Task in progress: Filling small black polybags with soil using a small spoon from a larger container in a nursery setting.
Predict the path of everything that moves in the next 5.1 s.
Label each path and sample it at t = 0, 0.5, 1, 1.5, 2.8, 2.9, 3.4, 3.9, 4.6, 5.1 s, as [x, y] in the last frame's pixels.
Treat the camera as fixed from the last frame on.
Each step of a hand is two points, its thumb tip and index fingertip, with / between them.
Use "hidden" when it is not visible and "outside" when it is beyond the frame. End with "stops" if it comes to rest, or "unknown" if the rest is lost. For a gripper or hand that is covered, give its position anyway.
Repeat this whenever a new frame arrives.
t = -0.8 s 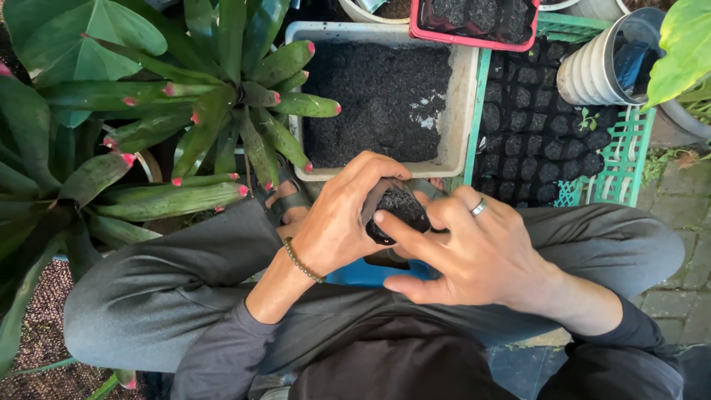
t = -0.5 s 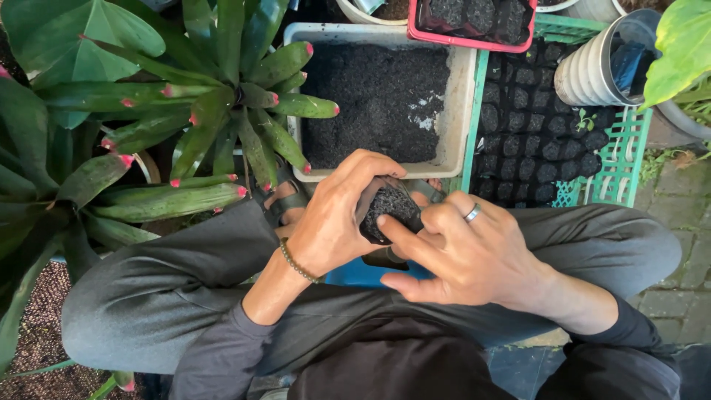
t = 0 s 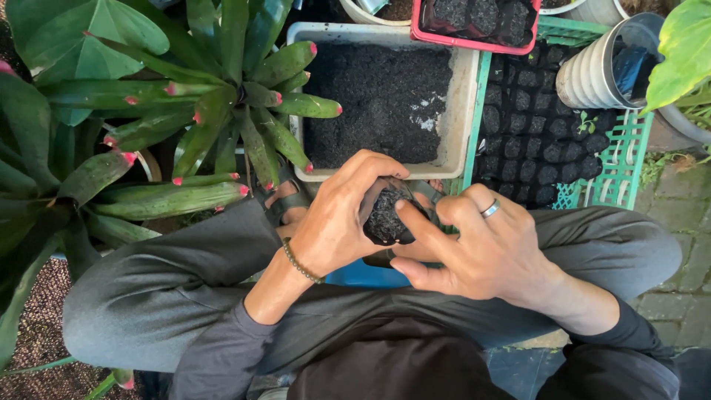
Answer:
left hand: [404, 227]/[403, 176] [404, 233]/[404, 177] [395, 235]/[404, 179] [407, 238]/[405, 180] [409, 244]/[403, 179] [396, 233]/[402, 177] [404, 243]/[405, 180] [401, 235]/[398, 176] [383, 234]/[402, 181] [404, 243]/[404, 182]
right hand: [394, 252]/[404, 204] [389, 263]/[394, 216] [383, 277]/[386, 224] [389, 252]/[396, 200] [385, 262]/[385, 210] [388, 280]/[383, 225] [393, 251]/[396, 193] [392, 257]/[398, 216] [387, 278]/[382, 228] [382, 259]/[384, 199]

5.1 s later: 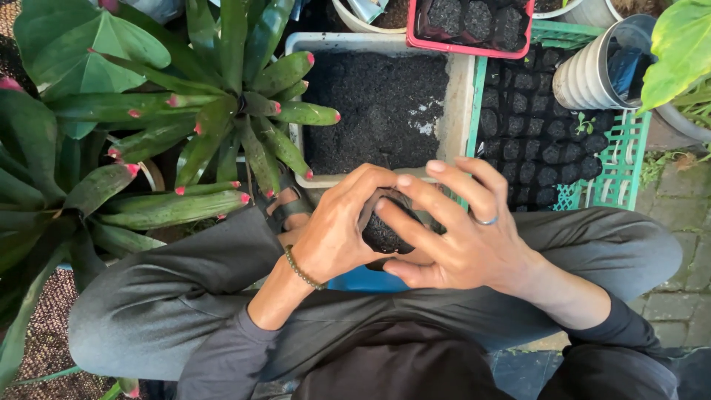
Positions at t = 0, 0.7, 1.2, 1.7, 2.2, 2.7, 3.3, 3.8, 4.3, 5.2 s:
small black soil-filled polybag: [388, 223] [384, 214] [387, 201] [409, 202] [400, 216] [383, 210] [383, 212] [386, 216] [384, 220] [394, 224]
left hand: [403, 246]/[401, 186] [405, 241]/[397, 178] [403, 220]/[396, 168] [408, 219]/[409, 151] [359, 155]/[402, 182] [367, 153]/[402, 168] [364, 149]/[405, 170] [365, 151]/[412, 179] [358, 154]/[410, 187] [367, 151]/[417, 181]
right hand: [380, 262]/[381, 203] [392, 268]/[398, 218] [441, 202]/[468, 212] [394, 216]/[412, 162] [395, 239]/[403, 186] [364, 227]/[377, 172] [363, 236]/[370, 173] [372, 227]/[379, 168] [378, 219]/[376, 173] [379, 234]/[383, 182]

